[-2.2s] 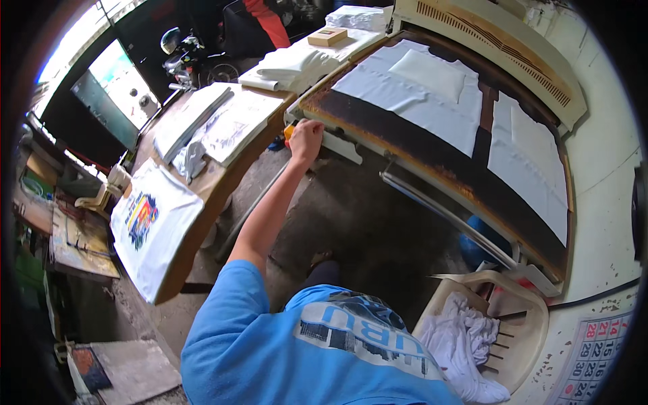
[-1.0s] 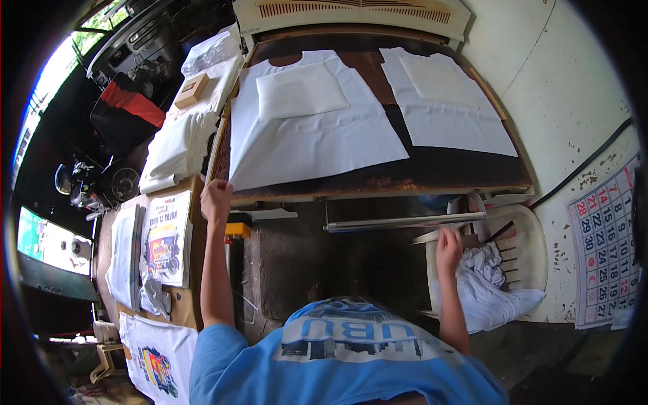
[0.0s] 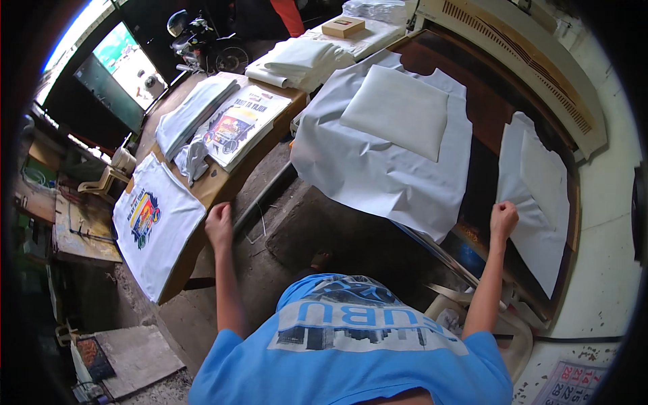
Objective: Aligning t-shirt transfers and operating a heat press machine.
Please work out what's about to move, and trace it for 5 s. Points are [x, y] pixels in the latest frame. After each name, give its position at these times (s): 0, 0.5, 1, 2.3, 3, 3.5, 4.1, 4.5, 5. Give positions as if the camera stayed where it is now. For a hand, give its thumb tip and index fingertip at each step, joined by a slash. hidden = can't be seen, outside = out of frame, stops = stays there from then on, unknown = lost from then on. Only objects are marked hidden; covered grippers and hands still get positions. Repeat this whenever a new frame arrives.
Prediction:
white printed shirt panel: [532, 197] [493, 210] stops
white transfer paper sheet: [397, 111] [397, 111] [397, 116] [324, 156] [294, 134] [319, 147] [229, 156] [240, 105] [287, 7]
white transfer paper sheet: [543, 177] [543, 177] [543, 177] [409, 149] [333, 139] [307, 142] [215, 151] [235, 102] [285, 6]
left hand: [227, 205]/[227, 204] [336, 114]/[335, 114] [336, 123]/[331, 116] [318, 214]/[317, 203] [312, 183]/[317, 192] [287, 183]/[290, 195] [208, 174]/[216, 182] [208, 185]/[208, 187] [212, 181]/[197, 196]
right hand: [499, 206]/[499, 208] [406, 263]/[409, 266] [447, 247]/[451, 250] [359, 190]/[360, 188] [311, 206]/[315, 202] [339, 185]/[326, 188] [250, 134]/[251, 136] [261, 66]/[259, 69] [288, 15]/[291, 15]

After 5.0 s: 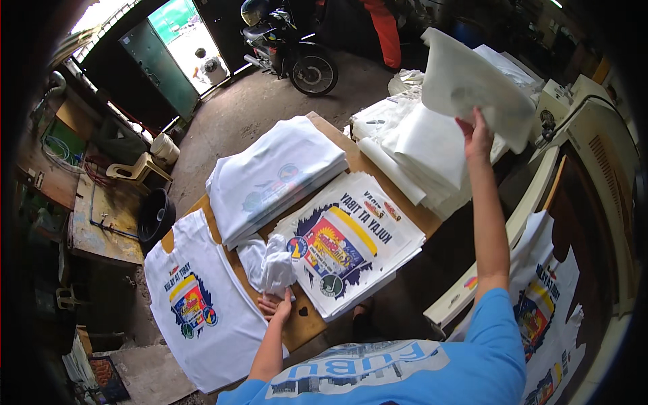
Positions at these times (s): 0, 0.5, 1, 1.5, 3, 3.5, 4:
white printed shirt panel: [552, 375] [552, 375] [552, 375] [552, 375] outside outside [608, 318]
white transfer paper sheet: [474, 89] [431, 141] [434, 146] stops
white transfer paper sheet: [474, 89] [431, 141] [434, 146] stops
left hand: [288, 288]/[264, 294] [285, 298]/[262, 302] [283, 297]/[259, 300] [282, 279]/[262, 283] outside unknown
right hand: [476, 110]/[474, 106] [425, 166]/[426, 172] [403, 171]/[393, 177] [352, 327]/[348, 329] outside unknown

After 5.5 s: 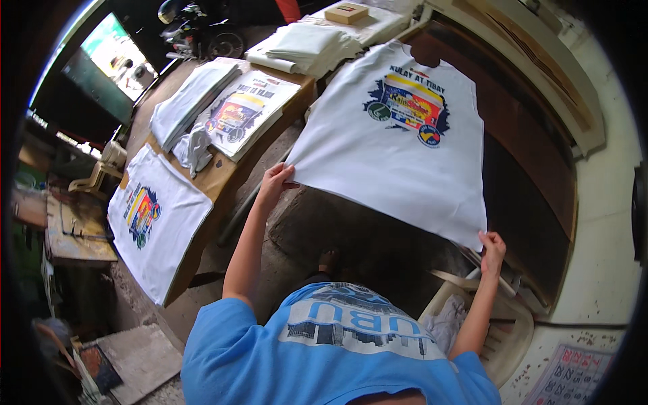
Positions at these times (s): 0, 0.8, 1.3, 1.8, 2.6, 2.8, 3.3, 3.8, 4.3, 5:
white printed shirt panel: [400, 142] [175, 369] [148, 401] [129, 314] [69, 193] [62, 226] [99, 224] [108, 237] [109, 250] outside
left hand: [293, 167]/[298, 170] [142, 353]/[138, 358] [143, 394]/[143, 399] [94, 373]/[93, 375] [53, 267]/[47, 266] [94, 273]/[90, 273] [157, 292]/[156, 292] [166, 298]/[166, 297] [169, 295]/[170, 293] [245, 302]/[250, 300]
right hand: [482, 234]/[485, 237] [400, 181]/[406, 168] [224, 205]/[226, 196] [131, 140]/[133, 130] [112, 95]/[113, 90] [152, 137]/[153, 133] [214, 186]/[214, 183] [227, 190]/[226, 189] [288, 271]/[284, 268] [311, 359]/[311, 357]

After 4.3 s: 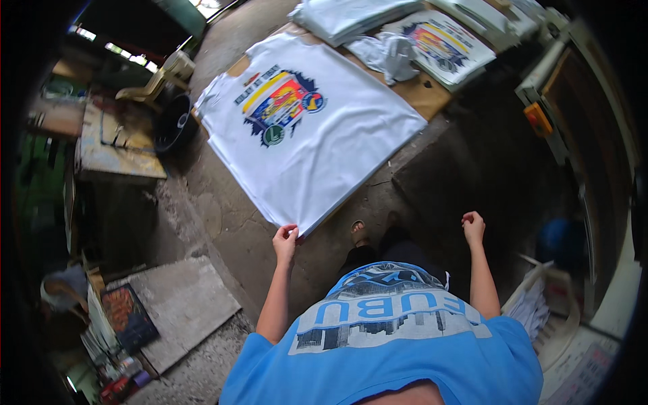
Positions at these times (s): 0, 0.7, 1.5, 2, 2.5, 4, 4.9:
white printed shirt panel: [299, 132] [274, 108] stops
blank white shirt panel: hidden hidden hidden hidden [522, 341] [550, 352] [558, 343]
blank white shirt panel: hidden hidden hidden hidden [504, 321] [531, 307] [531, 304]
left hand: [296, 229]/[295, 226] [431, 247]/[432, 245] [501, 324]/[500, 323] [525, 337]/[525, 334] [514, 353]/[514, 350] [549, 361]/[545, 356] [566, 337]/[565, 333]
right hand: [468, 220]/[465, 215] [456, 315]/[455, 312] [483, 369]/[484, 367] [508, 367]/[511, 368] [509, 362]/[508, 361] [576, 338]/[576, 332] [566, 341]/[569, 340]

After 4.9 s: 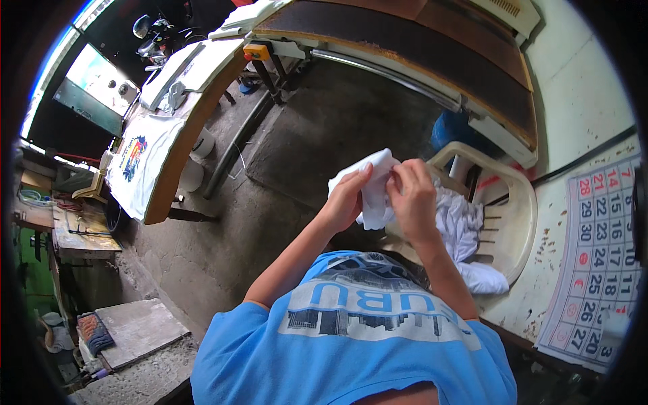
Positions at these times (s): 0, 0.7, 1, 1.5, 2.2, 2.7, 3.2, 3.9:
blank white shirt panel: [367, 184] [250, 162] [214, 129] [238, 15] [332, 15] [362, 50] [331, 17] outside
blank white shirt panel: [375, 190] [447, 188] [471, 159] [466, 86] stops
left hand: [365, 164]/[386, 167] [158, 157]/[168, 143] [197, 100]/[206, 94] [211, 14]/[212, 10] outside [311, 69]/[312, 74] [318, 27]/[324, 35] outside
right hand: [394, 174]/[398, 168] [555, 172]/[552, 160] [544, 85]/[538, 78] [317, 23]/[320, 0] outside/[413, 0] [416, 82]/[421, 85] [346, 26]/[347, 26] [302, 24]/[298, 31]

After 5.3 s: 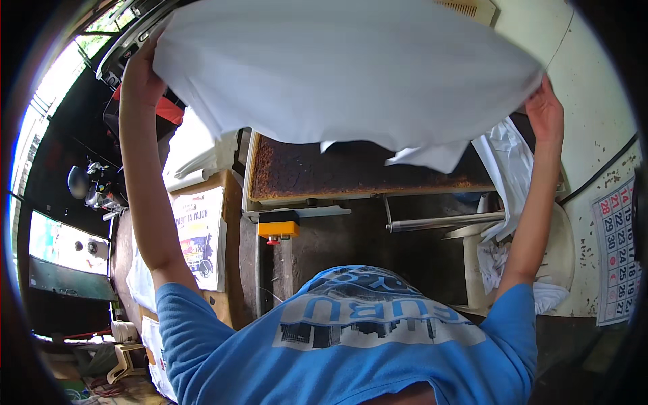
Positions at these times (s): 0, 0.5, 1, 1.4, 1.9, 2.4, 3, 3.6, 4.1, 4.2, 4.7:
blank white shirt panel: [349, 76] [324, 90] [342, 94] outside [341, 78] [340, 87] [343, 101] stops
blank white shirt panel: [506, 167] [506, 167] [506, 167] [506, 167] [506, 167] [506, 167] [506, 167] [506, 167] [495, 170] [489, 170] [489, 171]
left hand: [152, 37]/[167, 28] [114, 48]/[124, 38] [202, 26]/[209, 23] outside [270, 86]/[264, 81] [266, 120]/[269, 117] [260, 147]/[258, 144] [334, 172]/[337, 167] [458, 208]/[455, 206] [475, 201]/[471, 201] [479, 176]/[477, 181]
right hand: [536, 76]/[521, 67] [539, 41]/[524, 29] outside outside [419, 66]/[418, 68] [430, 105]/[433, 112] [441, 121]/[445, 125] [482, 178]/[483, 178] [526, 220]/[530, 219] [517, 222]/[522, 219] [537, 208]/[533, 209]

